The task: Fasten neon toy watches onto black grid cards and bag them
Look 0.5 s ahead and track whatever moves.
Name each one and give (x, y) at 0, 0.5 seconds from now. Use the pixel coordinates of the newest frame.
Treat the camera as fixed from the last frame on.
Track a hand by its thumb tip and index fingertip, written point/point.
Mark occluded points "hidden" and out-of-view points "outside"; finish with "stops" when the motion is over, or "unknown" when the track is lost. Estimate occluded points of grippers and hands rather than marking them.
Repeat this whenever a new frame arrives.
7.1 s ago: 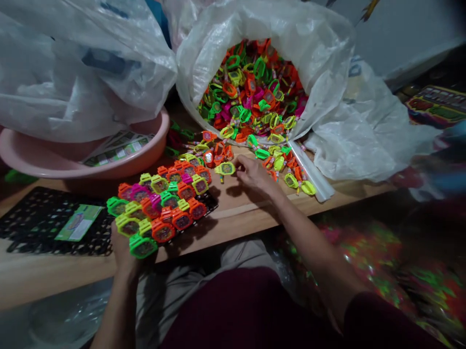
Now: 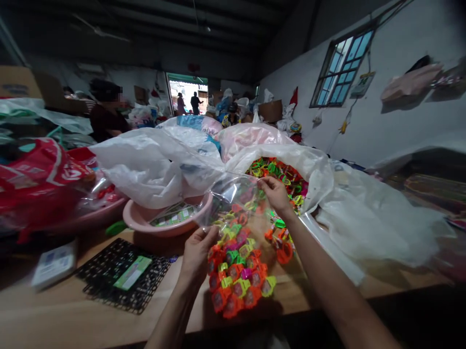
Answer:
clear plastic packaging bag: (237, 213) (225, 225)
right hand: (258, 181)/(259, 183) (233, 222)/(234, 225)

